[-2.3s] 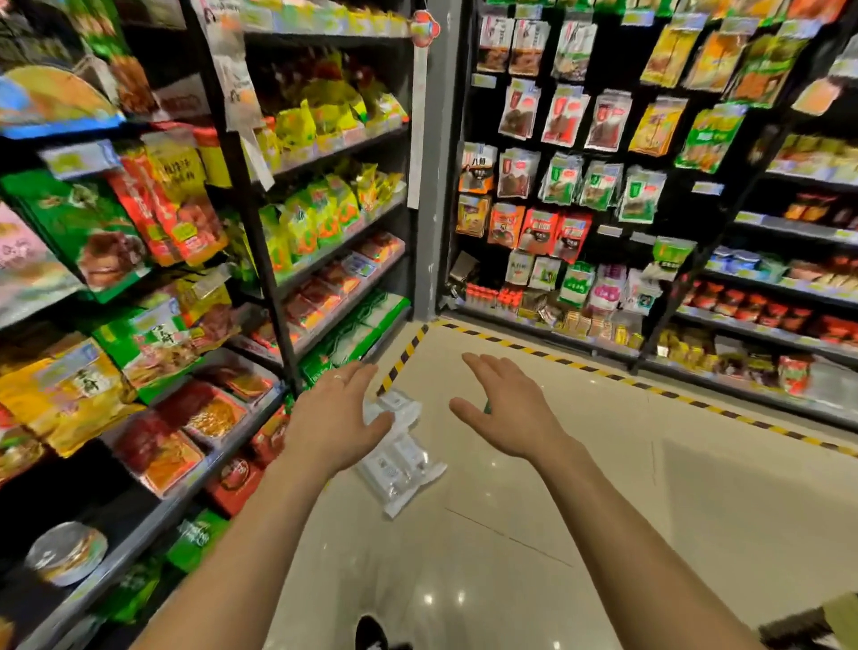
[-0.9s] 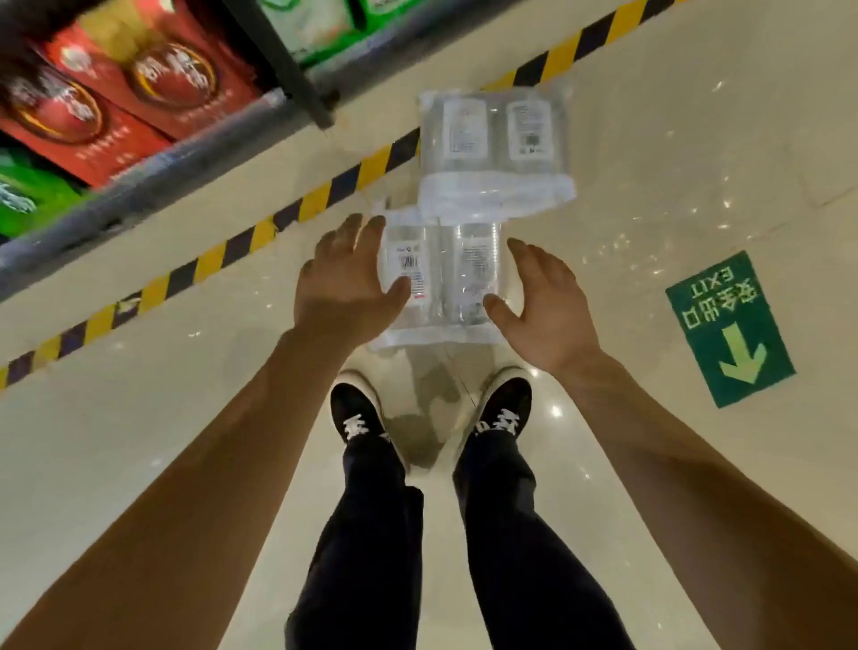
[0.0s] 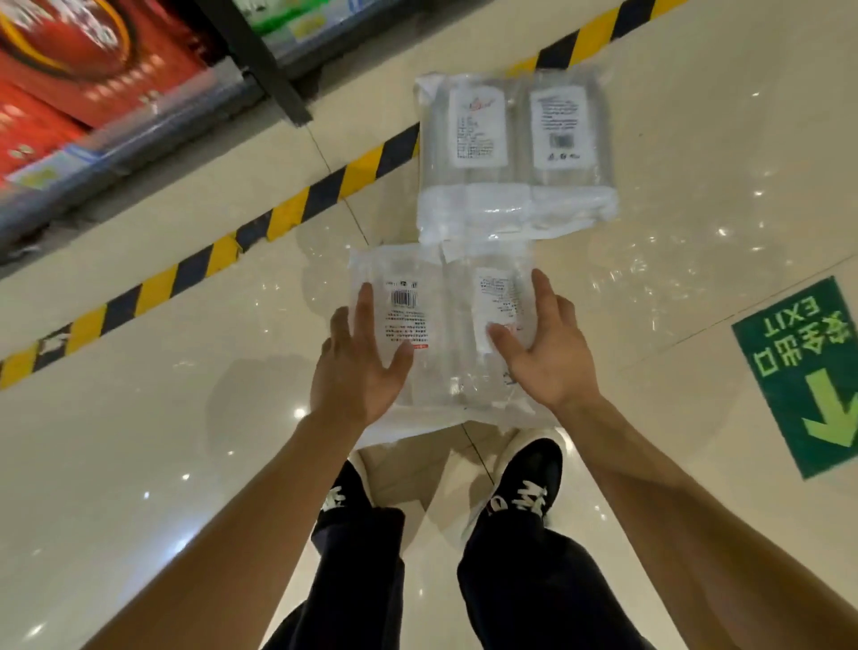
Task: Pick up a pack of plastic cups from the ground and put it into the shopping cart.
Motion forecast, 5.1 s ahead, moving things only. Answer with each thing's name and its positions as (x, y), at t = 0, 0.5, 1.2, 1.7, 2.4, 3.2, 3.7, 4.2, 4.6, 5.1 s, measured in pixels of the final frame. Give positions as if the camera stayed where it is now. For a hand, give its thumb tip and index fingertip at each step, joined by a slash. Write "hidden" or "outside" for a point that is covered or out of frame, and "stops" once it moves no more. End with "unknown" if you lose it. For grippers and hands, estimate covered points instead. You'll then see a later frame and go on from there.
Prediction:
clear pack of plastic cups: (445, 338) (661, 29) hidden hidden hidden hidden hidden hidden hidden hidden

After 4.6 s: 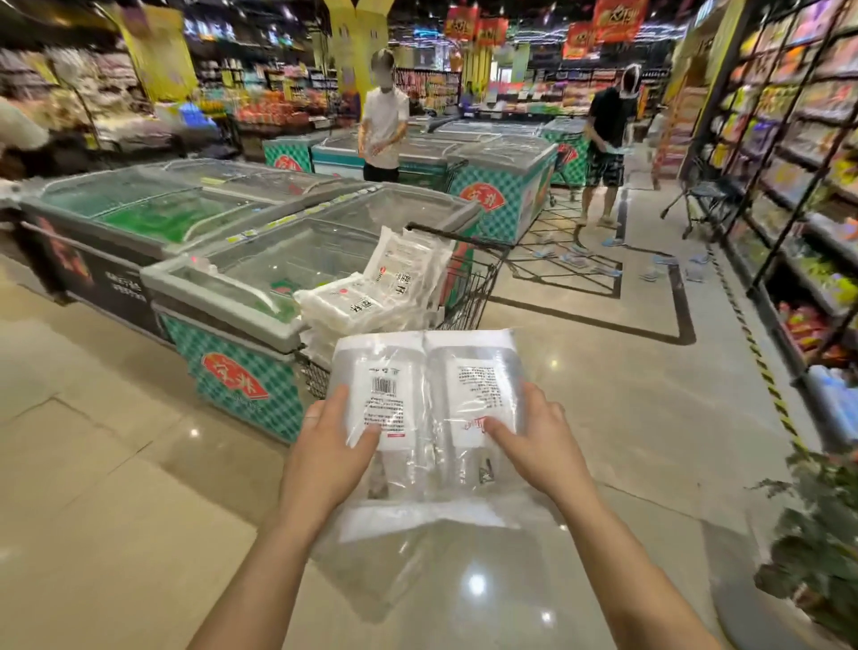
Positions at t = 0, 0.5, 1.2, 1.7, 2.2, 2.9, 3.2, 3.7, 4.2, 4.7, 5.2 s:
clear pack of plastic cups: (428, 429) (419, 331) (359, 300) (351, 329) (352, 326) (341, 326) (341, 326) hidden hidden hidden hidden
left hand: (375, 417)/(344, 376) (384, 297)/(362, 277) (344, 256)/(324, 251) (343, 280)/(319, 278) (341, 272)/(317, 269) (299, 196)/(268, 179) (276, 214)/(227, 196) (331, 446)/(191, 531) unknown
right hand: (488, 415)/(513, 381) (451, 287)/(460, 274) (385, 246)/(390, 234) (373, 269)/(373, 260) (366, 262)/(364, 252) (307, 183)/(291, 168) (283, 205)/(251, 183) (264, 408)/(132, 398) unknown

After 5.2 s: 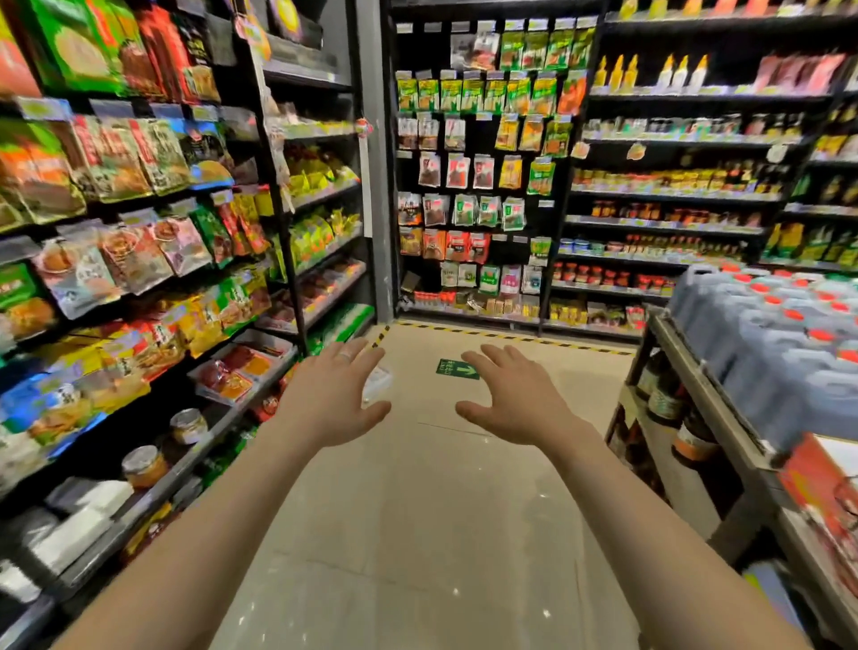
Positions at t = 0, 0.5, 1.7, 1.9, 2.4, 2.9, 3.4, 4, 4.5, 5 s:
clear pack of plastic cups: (377, 383) (377, 383) (377, 383) (377, 383) (377, 383) (367, 384) (371, 367) (362, 232) (355, 178) (326, 183)
left hand: (392, 398)/(384, 341) (401, 297)/(394, 270) (360, 261)/(351, 255) (360, 276)/(350, 274) (366, 327)/(355, 328) (356, 376)/(345, 375) (360, 360)/(348, 357) (350, 223)/(338, 220) (345, 169)/(329, 165) (314, 177)/(294, 169)
right hand: (456, 400)/(464, 348) (435, 295)/(438, 271) (379, 260)/(378, 252) (378, 275)/(377, 268) (378, 324)/(375, 320) (374, 363)/(375, 358) (375, 347)/(378, 340) (372, 217)/(376, 214) (365, 170)/(366, 165) (328, 172)/(321, 165)

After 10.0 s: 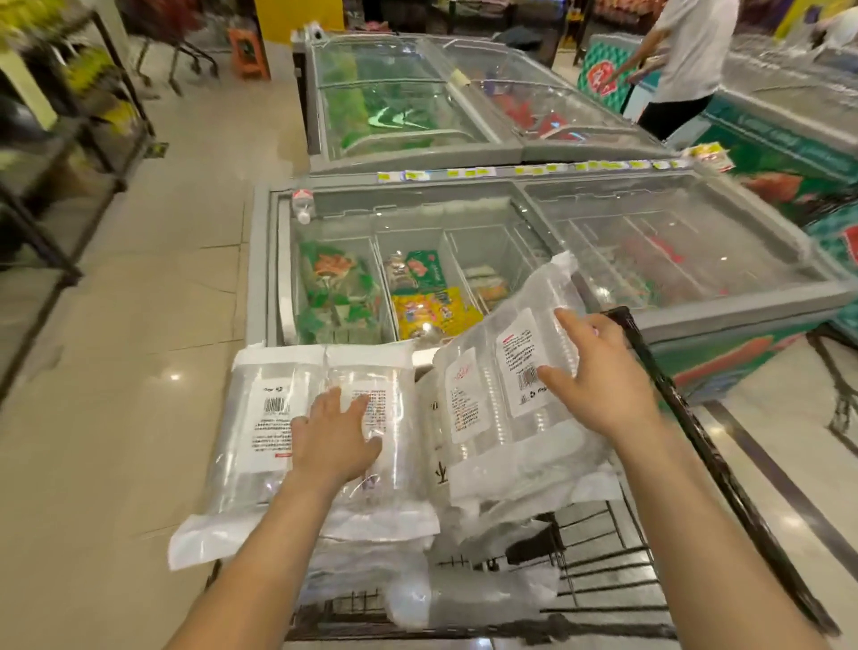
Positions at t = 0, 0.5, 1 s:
clear pack of plastic cups: (509, 395) (479, 402) (481, 408)
left hand: (379, 432)/(366, 387) (378, 431)/(362, 388) (372, 420)/(352, 369)
right hand: (537, 366)/(559, 307) (501, 379)/(528, 329) (421, 381)/(438, 328)

